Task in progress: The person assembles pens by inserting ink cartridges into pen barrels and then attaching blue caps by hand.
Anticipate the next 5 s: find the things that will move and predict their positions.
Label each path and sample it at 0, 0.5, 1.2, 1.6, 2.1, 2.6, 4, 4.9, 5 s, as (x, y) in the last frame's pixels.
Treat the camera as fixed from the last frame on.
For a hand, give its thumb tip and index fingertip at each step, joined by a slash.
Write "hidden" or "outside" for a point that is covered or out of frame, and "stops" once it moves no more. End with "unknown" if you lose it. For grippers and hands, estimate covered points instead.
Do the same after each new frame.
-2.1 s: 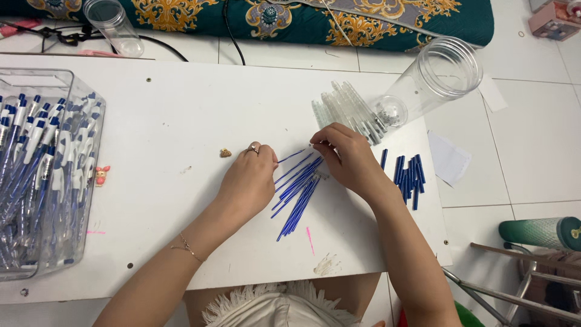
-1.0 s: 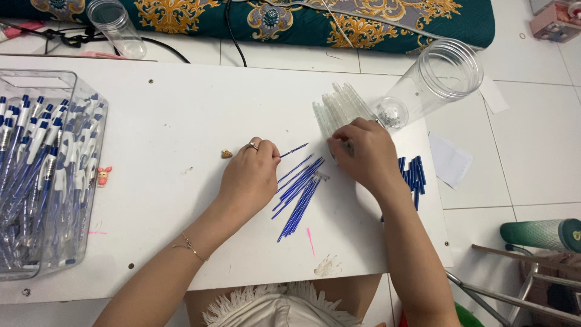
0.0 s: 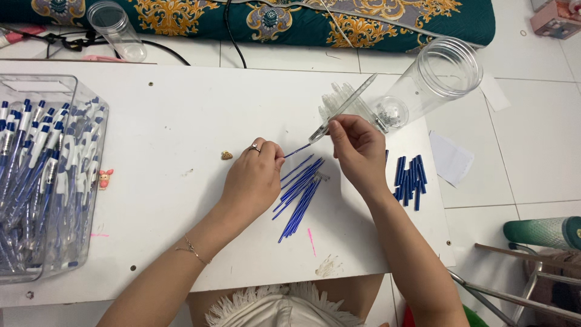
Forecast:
thin blue ink cartridge: (292, 153) (294, 152) (298, 153) (306, 179) hidden hidden hidden hidden hidden
clear pen barrel: (343, 108) (343, 108) (331, 114) (311, 150) (292, 162) (287, 152) (289, 163) outside hidden
dark blue pen cap: (386, 159) (386, 159) (386, 159) (386, 161) (386, 163) (370, 132) (310, 155) outside hidden
left hand: (276, 155)/(277, 161) (278, 156)/(279, 162) (287, 158)/(285, 159) (305, 171)/(317, 159) (301, 162)/(298, 151) (280, 156)/(298, 140) (301, 162)/(298, 153) outside (14, 133)/(0, 137)
right hand: (333, 123)/(330, 122) (331, 124)/(329, 123) (319, 131)/(319, 129) (327, 148)/(328, 140) (393, 165)/(398, 163) (371, 129)/(373, 121) (316, 154)/(306, 147) (322, 162)/(314, 164) (321, 176)/(321, 176)

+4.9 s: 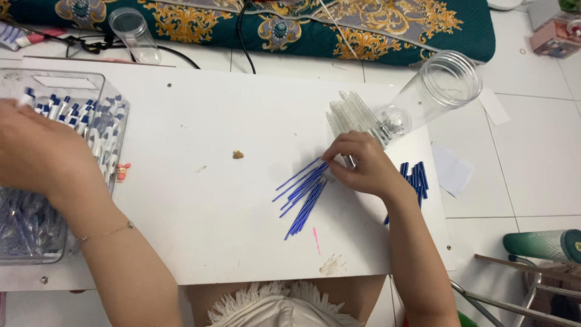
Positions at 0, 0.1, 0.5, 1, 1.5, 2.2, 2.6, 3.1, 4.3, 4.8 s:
thin blue ink cartridge: hidden hidden hidden (311, 168) (309, 166) (309, 166) (310, 164) (311, 163) (312, 151) (315, 153)
clear pen barrel: hidden hidden hidden hidden hidden hidden hidden hidden (334, 136) (370, 114)
left hand: (22, 114)/(23, 122) (45, 121)/(33, 125) (275, 144)/(270, 137) (299, 176)/(295, 176) (296, 173)/(292, 175) (297, 172)/(291, 176) (296, 167)/(292, 174) (295, 167)/(292, 174) (298, 158)/(297, 166) (301, 159)/(300, 167)
right hand: (330, 161)/(322, 162) (329, 174)/(329, 175) (333, 179)/(332, 173) (328, 184)/(332, 181) (330, 182)/(330, 180) (338, 151)/(325, 144) (334, 147)/(330, 142) (333, 151)/(330, 147) (340, 152)/(344, 148) (374, 114)/(370, 114)

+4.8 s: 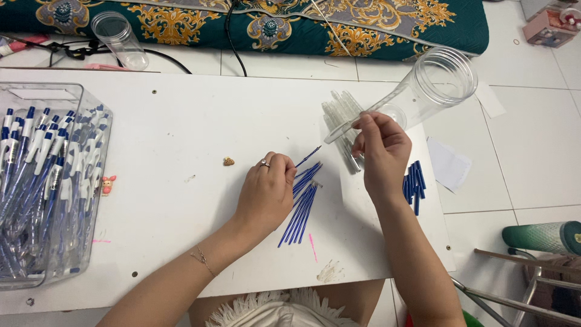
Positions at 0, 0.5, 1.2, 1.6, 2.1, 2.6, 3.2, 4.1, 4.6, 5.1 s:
thin blue ink cartridge: (305, 159) (309, 174) hidden hidden hidden hidden hidden hidden hidden hidden
clear pen barrel: (360, 116) (317, 158) (302, 167) (298, 172) (295, 169) (293, 170) (299, 173) (294, 175) (258, 131) hidden
dark blue pen cap: hidden hidden hidden (391, 167) (363, 147) (336, 158) (332, 163) (312, 169) (276, 121) hidden
left hand: (291, 166)/(290, 173) (311, 181)/(308, 162) (305, 174)/(308, 156) (307, 173)/(305, 166) (304, 169)/(299, 165) (304, 170)/(303, 162) (312, 177)/(309, 156) (307, 182)/(300, 162) (250, 137)/(252, 129) unknown
right hand: (365, 117)/(360, 116) (325, 141)/(322, 146) (404, 165)/(411, 164) (392, 159)/(397, 161) (384, 139)/(382, 131) (355, 153)/(353, 147) (345, 159)/(341, 158) (318, 169)/(312, 165) (320, 159)/(317, 153) (321, 184)/(317, 187)

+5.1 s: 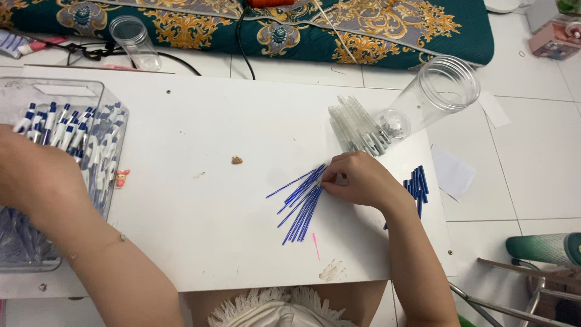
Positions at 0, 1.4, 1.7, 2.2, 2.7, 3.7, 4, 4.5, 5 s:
thin blue ink cartridge: (291, 183) (302, 173) (305, 167) (307, 157) (308, 157) hidden hidden hidden hidden
clear pen barrel: hidden hidden hidden (338, 134) (363, 127) (310, 150) (317, 171) (314, 168) (305, 167)
dark blue pen cap: hidden (393, 180) (393, 180) hidden hidden hidden (395, 178) (387, 144) (340, 158)
right hand: (327, 185)/(323, 187) (318, 163)/(312, 164) (320, 157)/(315, 141) (341, 149)/(347, 143) (370, 120)/(368, 120) (356, 148)/(357, 154) (398, 178)/(402, 172) (389, 144)/(393, 129) (346, 160)/(355, 147)

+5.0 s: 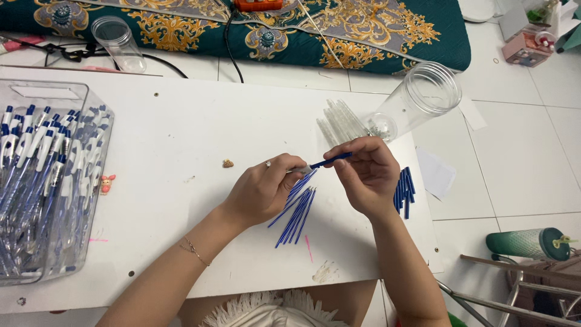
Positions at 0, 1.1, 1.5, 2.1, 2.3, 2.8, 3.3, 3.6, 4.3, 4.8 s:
large clear plastic jar: (414, 103) (414, 103) (414, 103) (414, 103) (414, 103) (395, 116) (317, 152) (286, 191) (281, 200) (282, 198)
clear pen barrel: (296, 170) (291, 175) (291, 176) (9, 87) hidden hidden hidden hidden hidden hidden
dark blue pen cap: (330, 161) (316, 168) (307, 171) (30, 75) hidden hidden hidden hidden hidden hidden
left hand: (299, 174)/(303, 167) (302, 175)/(300, 169) (303, 179)/(296, 171) (18, 117)/(20, 84) (20, 167)/(3, 138) (146, 102)/(151, 94) (306, 184)/(319, 167) (320, 181)/(333, 160) (317, 184)/(325, 168) (316, 184)/(321, 173)
right hand: (336, 162)/(344, 150) (326, 167)/(319, 160) (315, 174)/(303, 164) (382, 119)/(390, 110) (406, 100)/(478, 80) (363, 122)/(437, 101) (303, 182)/(300, 186) (274, 216)/(259, 221) (273, 223)/(253, 233) (275, 217)/(253, 233)

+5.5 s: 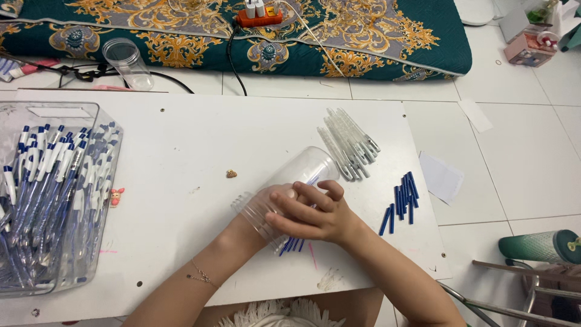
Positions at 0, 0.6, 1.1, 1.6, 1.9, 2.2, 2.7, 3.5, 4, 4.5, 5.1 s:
large clear plastic jar: (287, 198) (292, 184) (308, 172) (308, 170) (310, 167) (312, 161) (316, 161) (292, 131) (290, 128) stops
left hand: (309, 197)/(308, 193) (312, 188)/(304, 192) (311, 193)/(293, 197) (278, 195)/(275, 207) (225, 148)/(239, 173) (231, 176)/(239, 195) (224, 255)/(234, 253) (287, 155)/(285, 148) (287, 158)/(294, 142) (284, 158)/(292, 153) (291, 157)/(297, 155)
right hand: (284, 218)/(265, 221) (288, 199)/(277, 201) (297, 190)/(301, 180) (292, 187)/(317, 161) (294, 183)/(323, 156) (296, 175)/(329, 149) (300, 175)/(336, 155) (314, 164)/(292, 127) (294, 174)/(304, 131) (300, 165)/(300, 127) (302, 164)/(303, 128)

